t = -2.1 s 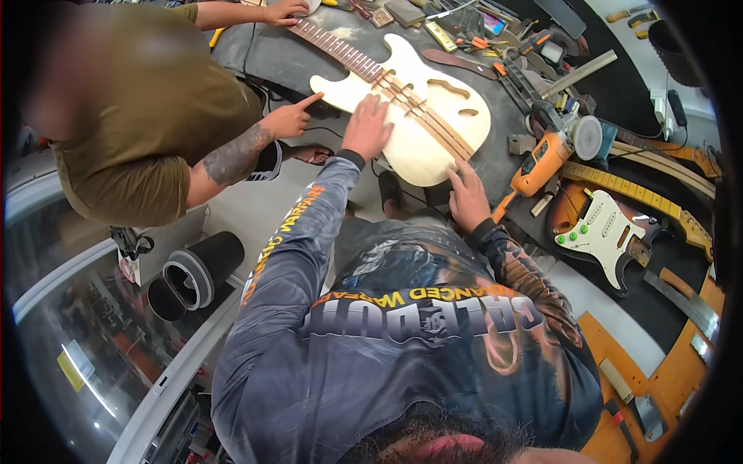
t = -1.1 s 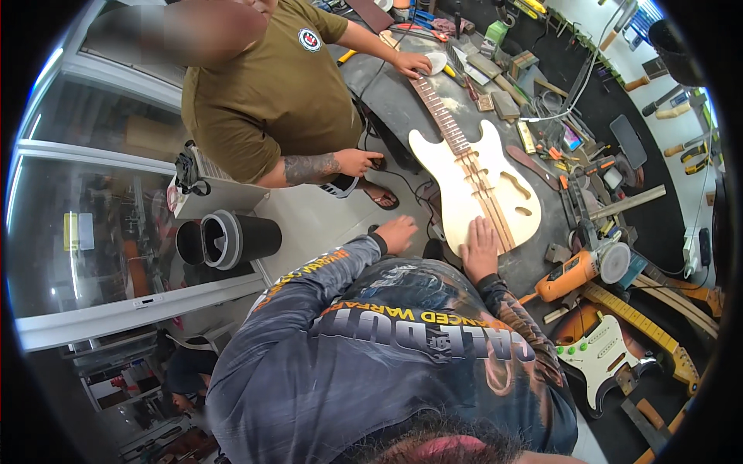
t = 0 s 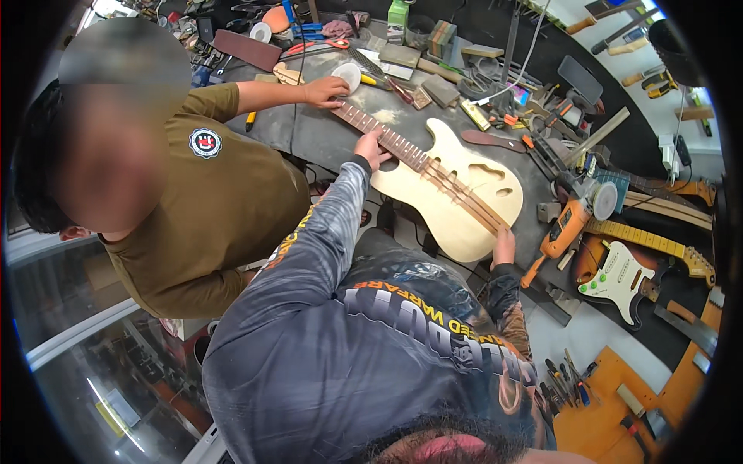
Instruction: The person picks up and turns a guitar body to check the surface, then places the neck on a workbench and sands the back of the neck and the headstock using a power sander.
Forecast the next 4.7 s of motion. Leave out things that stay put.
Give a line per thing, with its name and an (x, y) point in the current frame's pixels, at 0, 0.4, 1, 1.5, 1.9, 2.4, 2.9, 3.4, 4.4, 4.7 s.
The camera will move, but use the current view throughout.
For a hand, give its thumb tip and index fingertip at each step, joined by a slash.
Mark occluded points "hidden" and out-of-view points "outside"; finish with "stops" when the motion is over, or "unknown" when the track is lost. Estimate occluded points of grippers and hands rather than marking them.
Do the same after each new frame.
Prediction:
unfinished wooden electric guitar: (443, 182) (439, 188) (462, 216) (486, 235) (513, 224) (480, 219) (367, 211) (333, 352) (311, 346) (310, 328)
left hand: (378, 122)/(383, 123) (379, 131)/(383, 133) (409, 133)/(411, 135) (422, 142)/(433, 145) (429, 146)/(433, 125) (408, 186)/(407, 167) (171, 275)/(181, 276) (165, 377)/(153, 361) (148, 363)/(160, 354) (143, 351)/(166, 348)
right hand: (501, 221)/(501, 219) (497, 233)/(488, 229) (514, 269)/(498, 257) (538, 284)/(525, 268) (544, 247)/(532, 238) (517, 231)/(500, 218) (490, 201)/(477, 189) (456, 285)/(445, 269) (446, 268)/(446, 260) (446, 249)/(444, 238)

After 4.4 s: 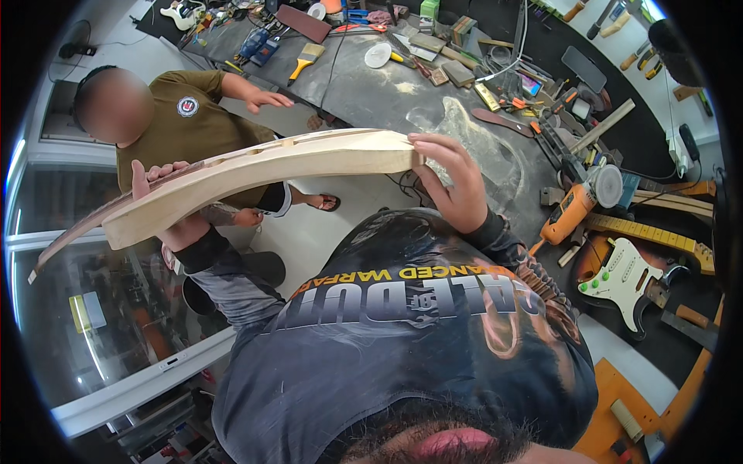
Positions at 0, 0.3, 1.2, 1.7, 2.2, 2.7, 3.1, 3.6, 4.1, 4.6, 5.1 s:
unfinished wooden electric guitar: (267, 160) (275, 154) (280, 165) (295, 172) (326, 164) (315, 171) (315, 173) (319, 170) (333, 163) (338, 162) (343, 161)
left hand: (134, 173)/(148, 171) (136, 168)/(156, 170) (182, 195)/(175, 185) (212, 174)/(200, 157) (235, 244)/(221, 189) (244, 262)/(221, 202) (246, 261)/(221, 203) (254, 259)/(232, 201) (263, 254)/(235, 196) (262, 257)/(240, 190) (266, 251)/(241, 190)
right hand: (420, 169)/(412, 139) (425, 162)/(419, 135) (412, 147)/(396, 155) (440, 149)/(420, 153) (450, 106)/(429, 113) (437, 116)/(422, 107) (449, 105)/(440, 94) (459, 80)/(429, 93) (443, 99)/(431, 100) (445, 109)/(434, 102) (453, 114)/(442, 102)

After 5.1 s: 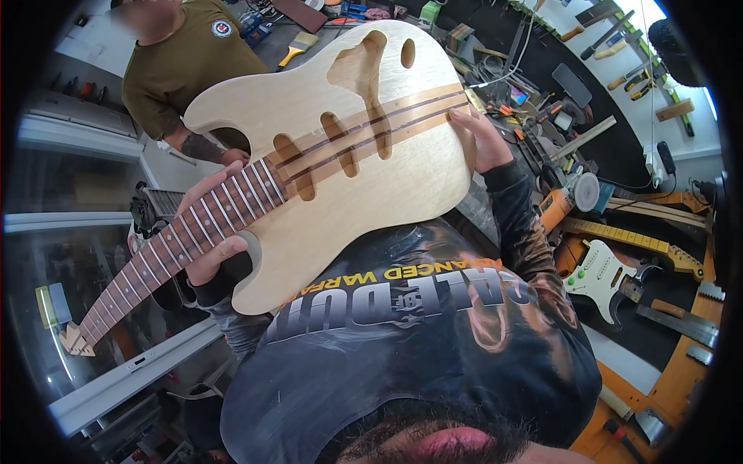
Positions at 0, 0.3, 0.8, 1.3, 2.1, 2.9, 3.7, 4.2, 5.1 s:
unfinished wooden electric guitar: (339, 145) (342, 145) (356, 144) (352, 145) (324, 178) (332, 184) (356, 182) (348, 180) (347, 178)
left hand: (244, 244)/(218, 169) (244, 246)/(221, 164) (262, 233)/(240, 156) (250, 236)/(231, 157) (269, 238)/(258, 205) (285, 238)/(279, 213) (305, 221)/(302, 202) (300, 219)/(294, 200) (298, 217)/(293, 201)
right hand: (454, 109)/(440, 97) (457, 111)/(441, 99) (467, 104)/(446, 108) (463, 108)/(447, 105) (408, 118)/(412, 114) (399, 120)/(408, 125) (418, 137)/(418, 139) (417, 142)/(408, 129) (409, 160)/(395, 144)

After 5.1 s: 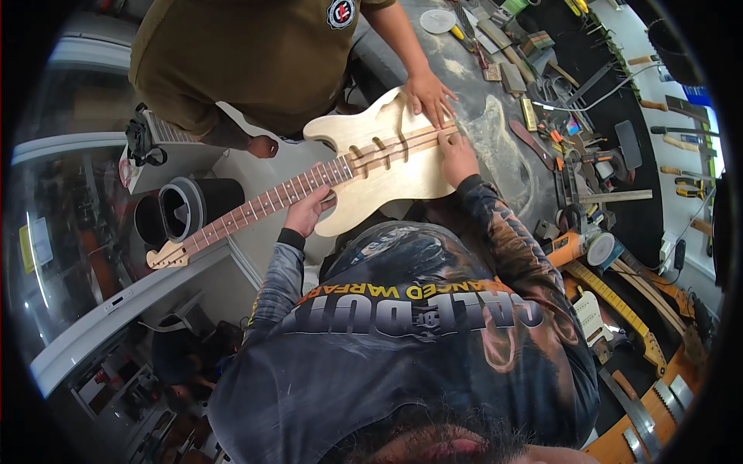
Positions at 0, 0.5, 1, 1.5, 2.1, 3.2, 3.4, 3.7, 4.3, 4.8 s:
unfinished wooden electric guitar: (381, 153) (382, 153) (381, 153) (382, 153) (382, 157) (376, 152) (375, 151) (373, 152) (369, 158) (365, 156)
left hand: (322, 183)/(318, 162) (323, 187)/(329, 178) (324, 190)/(325, 175) (329, 189)/(322, 164) (327, 195)/(331, 185) (313, 188)/(324, 184) (312, 185)/(322, 180) (311, 188)/(319, 182) (311, 195)/(318, 190) (309, 195)/(315, 190)
right hand: (448, 152)/(438, 130) (429, 151)/(440, 128) (416, 167)/(414, 144) (377, 162)/(370, 139) (381, 173)/(377, 148) (444, 167)/(461, 147) (390, 216)/(389, 180) (424, 196)/(432, 162) (450, 194)/(447, 161) (445, 204)/(439, 175)

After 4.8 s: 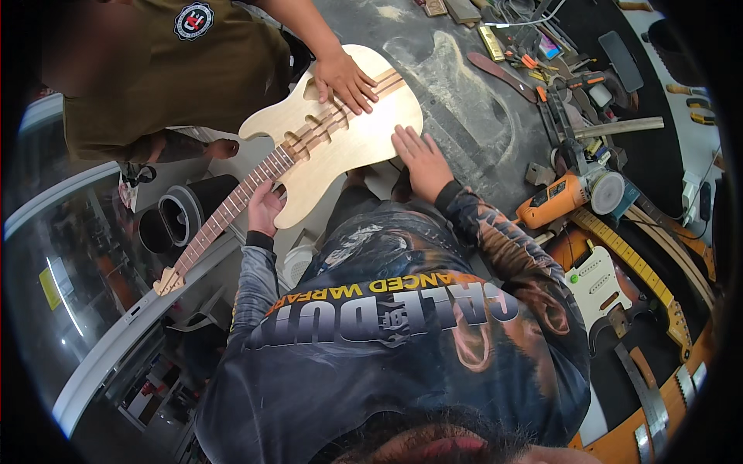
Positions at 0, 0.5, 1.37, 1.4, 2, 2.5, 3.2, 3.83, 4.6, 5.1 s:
unfinished wooden electric guitar: (317, 129) (319, 129) (317, 135) (320, 133) (322, 136) (334, 129) (348, 114) (407, 71) (392, 42) (382, 46)
left hand: (267, 179)/(274, 173) (267, 178)/(277, 171) (272, 181)/(282, 177) (274, 181)/(283, 177) (279, 182)/(287, 175) (294, 202)/(299, 180) (305, 172)/(286, 138) (361, 70)/(350, 15) (392, 67)/outside (406, 2)/outside
right hand: (411, 162)/(396, 132) (413, 150)/(399, 120) (401, 147)/(412, 117) (402, 153)/(414, 124) (409, 155)/(418, 124) (372, 183)/(341, 164) (368, 196)/(329, 172) (426, 57)/(438, 45) (467, 59)/(479, 40) (485, 75)/(493, 45)

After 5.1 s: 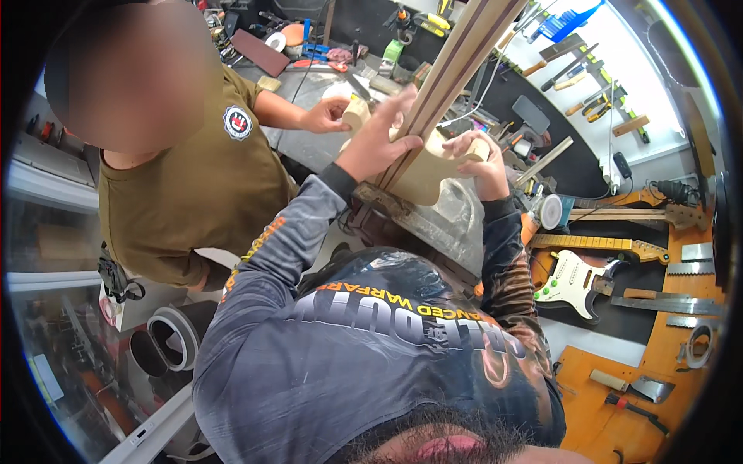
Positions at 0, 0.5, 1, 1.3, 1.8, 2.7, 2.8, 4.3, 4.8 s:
unfinished wooden electric guitar: (401, 160) (415, 143) (414, 151) (424, 154) (423, 140) (436, 177) (434, 177) (447, 166) (443, 159)
left hand: (416, 129)/(412, 99) (457, 81)/(453, 66) (405, 70)/(415, 57) (391, 84)/(395, 69) (386, 123)/(390, 110) (370, 159)/(373, 133) (369, 157)/(371, 133) (417, 183)/(408, 163) (458, 160)/(453, 129)
right hand: (463, 167)/(465, 147) (464, 166)/(466, 144) (481, 168)/(481, 148) (494, 183)/(491, 156) (514, 55)/(499, 56) (576, 154)/(565, 161) (578, 156)/(566, 163) (556, 127)/(550, 133) (554, 120)/(548, 129)

